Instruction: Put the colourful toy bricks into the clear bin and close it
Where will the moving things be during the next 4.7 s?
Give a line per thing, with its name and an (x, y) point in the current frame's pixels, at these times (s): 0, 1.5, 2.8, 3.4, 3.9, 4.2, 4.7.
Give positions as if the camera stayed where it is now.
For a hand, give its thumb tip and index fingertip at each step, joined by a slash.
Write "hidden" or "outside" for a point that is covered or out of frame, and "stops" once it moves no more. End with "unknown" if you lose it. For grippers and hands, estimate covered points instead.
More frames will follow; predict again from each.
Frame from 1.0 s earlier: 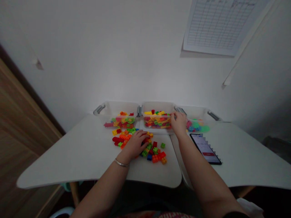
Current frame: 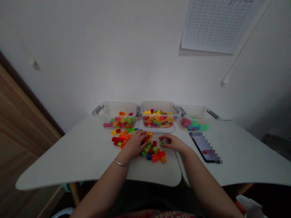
small green brick: (162, 144) (173, 112) hidden hidden hidden hidden hidden
small yellow brick: (151, 134) (151, 134) hidden (158, 134) (159, 133) (166, 122) (165, 112)
right hand: (162, 146)/(159, 140) (174, 113)/(175, 115) (156, 138)/(150, 135) (159, 134)/(160, 133) (161, 135)/(160, 133) (168, 125)/(168, 121) (168, 114)/(168, 114)

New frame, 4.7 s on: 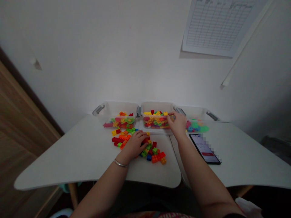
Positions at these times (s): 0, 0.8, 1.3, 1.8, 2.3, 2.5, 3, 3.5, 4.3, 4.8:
small yellow brick: (149, 133) (149, 133) (151, 134) (153, 135) (154, 137) (155, 137) (166, 124) (167, 112) hidden hidden
right hand: (168, 116)/(169, 115) (160, 135)/(157, 132) (156, 138)/(149, 133) (159, 137)/(154, 133) (158, 138)/(152, 135) (156, 139)/(153, 137) (166, 127)/(166, 127) (168, 115)/(168, 115) (156, 136)/(151, 135) (154, 136)/(149, 134)

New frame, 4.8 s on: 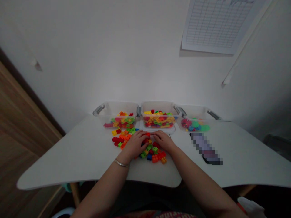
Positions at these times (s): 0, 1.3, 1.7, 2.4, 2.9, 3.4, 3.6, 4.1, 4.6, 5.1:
long orange brick: (148, 134) (155, 135) (157, 134) (169, 115) (161, 113) stops
small orange brick: hidden hidden hidden (153, 135) (153, 135) (153, 135) (153, 135) (156, 136) (159, 136) (165, 125)
right hand: (154, 136)/(149, 134) (160, 137)/(159, 135) (163, 136)/(159, 132) (172, 121)/(174, 118) (170, 115)/(169, 112) (164, 129)/(160, 124) (159, 134)/(153, 132) (157, 137)/(155, 137) (159, 137)/(159, 136) (165, 128)/(164, 123)

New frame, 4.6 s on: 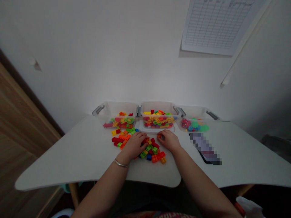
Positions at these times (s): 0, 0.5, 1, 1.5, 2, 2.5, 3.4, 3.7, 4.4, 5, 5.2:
small orange brick: (159, 136) (165, 126) (168, 112) hidden hidden hidden hidden hidden hidden hidden hidden
small red brick: (153, 140) (153, 140) (153, 140) (153, 140) (153, 140) (157, 138) (166, 123) (166, 113) hidden hidden hidden
right hand: (159, 137)/(158, 136) (165, 128)/(164, 123) (170, 115)/(169, 112) (166, 122)/(165, 114) (157, 139)/(154, 139) (159, 138)/(156, 136) (165, 126)/(166, 123) (168, 116)/(168, 117) (164, 128)/(163, 124) (156, 142)/(154, 139) (159, 138)/(157, 137)

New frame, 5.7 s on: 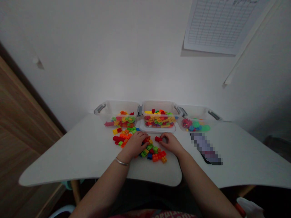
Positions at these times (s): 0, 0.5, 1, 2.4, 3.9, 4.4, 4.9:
red brick: (158, 139) (162, 129) (174, 110) (167, 112) stops
small yellow brick: (151, 142) (151, 142) (151, 142) (151, 142) (159, 134) (178, 112) (173, 114)
right hand: (160, 141)/(160, 140) (165, 133)/(163, 132) (176, 116)/(175, 114) (159, 142)/(151, 143) (161, 136)/(159, 132) (178, 114)/(179, 109) (176, 116)/(175, 112)

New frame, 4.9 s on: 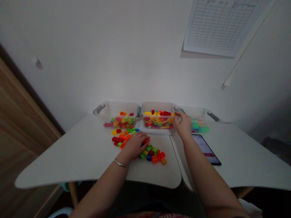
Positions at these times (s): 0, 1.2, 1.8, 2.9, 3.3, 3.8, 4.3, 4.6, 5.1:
small green brick: (155, 150) (155, 149) (160, 139) (175, 111) (177, 114) hidden hidden hidden hidden
small orange brick: (158, 151) (158, 151) (158, 151) (158, 151) (158, 151) (158, 151) (162, 143) (162, 142) (171, 130)
right hand: (175, 117)/(175, 113) (155, 152)/(152, 147) (160, 141)/(159, 139) (174, 112)/(176, 111) (175, 114)/(176, 111) (174, 122)/(171, 119) (161, 145)/(158, 139) (162, 144)/(160, 141) (169, 133)/(169, 127)

